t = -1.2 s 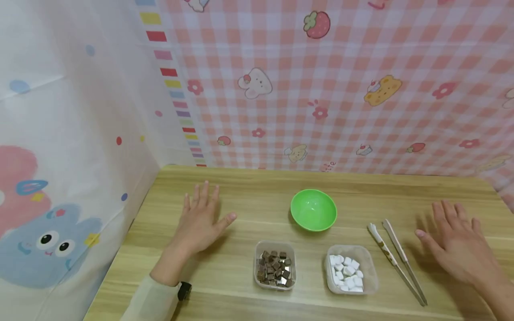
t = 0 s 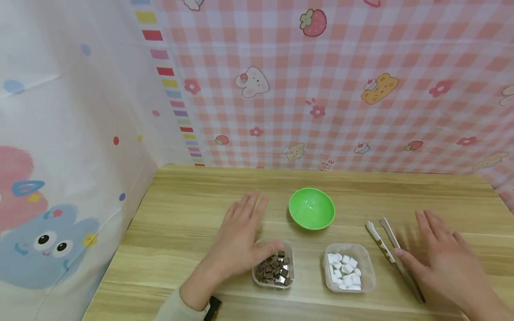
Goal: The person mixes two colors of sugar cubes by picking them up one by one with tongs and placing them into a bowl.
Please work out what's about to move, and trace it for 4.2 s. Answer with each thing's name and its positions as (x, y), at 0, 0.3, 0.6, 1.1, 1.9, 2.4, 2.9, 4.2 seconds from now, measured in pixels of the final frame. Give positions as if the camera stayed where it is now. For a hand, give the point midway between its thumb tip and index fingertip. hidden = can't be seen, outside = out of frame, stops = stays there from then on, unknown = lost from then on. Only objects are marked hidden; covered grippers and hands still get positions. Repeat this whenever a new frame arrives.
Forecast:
white and gold tongs: (395, 256) (395, 256) (395, 256) (395, 256) (392, 252) (392, 250) (404, 233) (410, 223)
left hand: (272, 215) (288, 228) (302, 236) (321, 249) (333, 261) stops
right hand: (399, 227) (392, 232) (386, 237) (379, 245) (380, 249) (383, 253) (392, 235) (398, 223)

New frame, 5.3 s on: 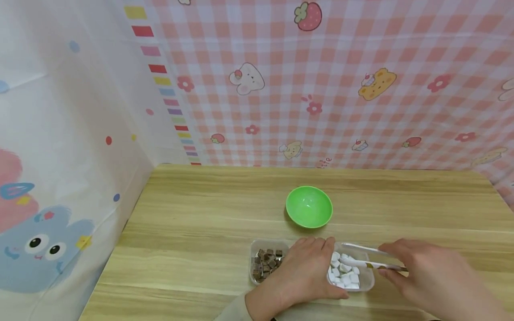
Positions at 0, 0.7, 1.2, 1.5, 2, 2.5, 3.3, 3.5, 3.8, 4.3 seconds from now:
white and gold tongs: (376, 259) (364, 267) (360, 266) (363, 262) (373, 254) (368, 222) (345, 216) (355, 211) (368, 210) (384, 227)
white sugar cube: hidden hidden hidden (346, 264) (342, 252) (334, 217) (305, 213) stops
right hand: (369, 258) (375, 270) (375, 266) (372, 263) (372, 255) (364, 228) (342, 217) (349, 213) (360, 213) (374, 229)

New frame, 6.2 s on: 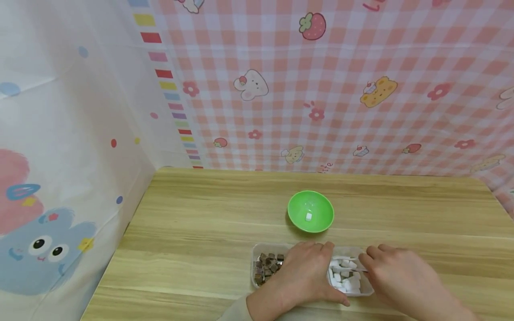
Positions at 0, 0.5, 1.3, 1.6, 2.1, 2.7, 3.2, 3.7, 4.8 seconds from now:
white and gold tongs: (356, 264) (366, 258) (369, 229) (355, 220) (348, 221) (377, 231) (382, 250) (369, 262) (356, 262)
white sugar cube: (344, 264) (339, 256) (335, 221) (325, 213) (307, 217) stops
right hand: (368, 267) (366, 259) (361, 231) (351, 222) (345, 223) (370, 233) (379, 252) (367, 262) (353, 261)

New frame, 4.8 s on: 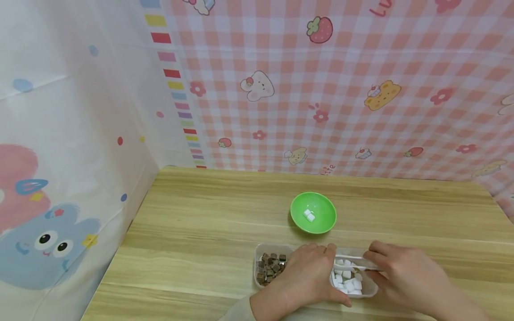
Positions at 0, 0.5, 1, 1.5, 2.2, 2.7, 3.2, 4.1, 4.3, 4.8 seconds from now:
white and gold tongs: (359, 262) (373, 261) (370, 237) (354, 226) (379, 233) (382, 258) (366, 275) (376, 264) (379, 257) (359, 227)
white sugar cube: (340, 263) (341, 256) (335, 231) (325, 220) (316, 217) stops
white sugar cube: hidden hidden hidden hidden hidden hidden hidden (352, 270) (345, 260) (325, 222)
right hand: (357, 262) (374, 261) (367, 240) (351, 228) (372, 237) (372, 261) (374, 274) (373, 265) (377, 258) (355, 229)

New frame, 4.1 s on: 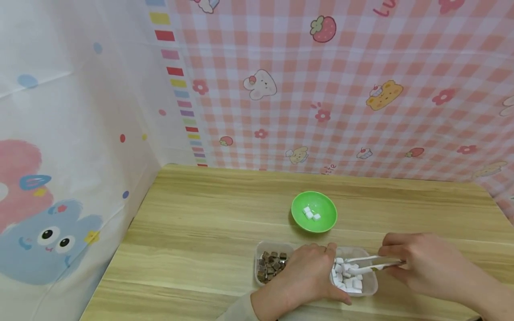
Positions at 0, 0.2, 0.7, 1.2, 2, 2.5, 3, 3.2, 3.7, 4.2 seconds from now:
white and gold tongs: (377, 263) (379, 255) (360, 226) (359, 224) (386, 246) (376, 265) (366, 274) (362, 276) (362, 275) (373, 264)
white sugar cube: (352, 268) (346, 258) (325, 221) (312, 220) stops
right hand: (374, 264) (377, 257) (355, 228) (354, 226) (379, 245) (381, 266) (380, 270) (376, 269) (379, 267) (374, 266)

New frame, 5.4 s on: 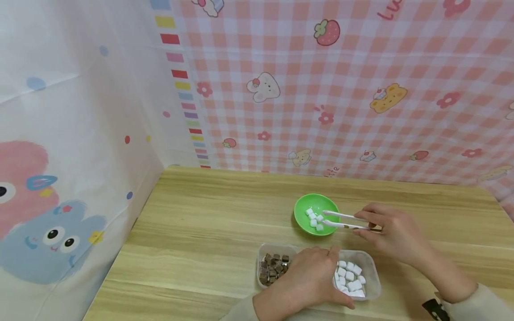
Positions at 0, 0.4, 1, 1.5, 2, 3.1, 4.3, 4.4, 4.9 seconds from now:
white and gold tongs: (353, 221) (371, 224) (387, 249) (374, 265) (364, 274) (362, 263) (359, 264) (360, 264) (356, 268)
right hand: (349, 221) (364, 225) (382, 249) (373, 265) (367, 272) (363, 262) (365, 264) (366, 264) (360, 267)

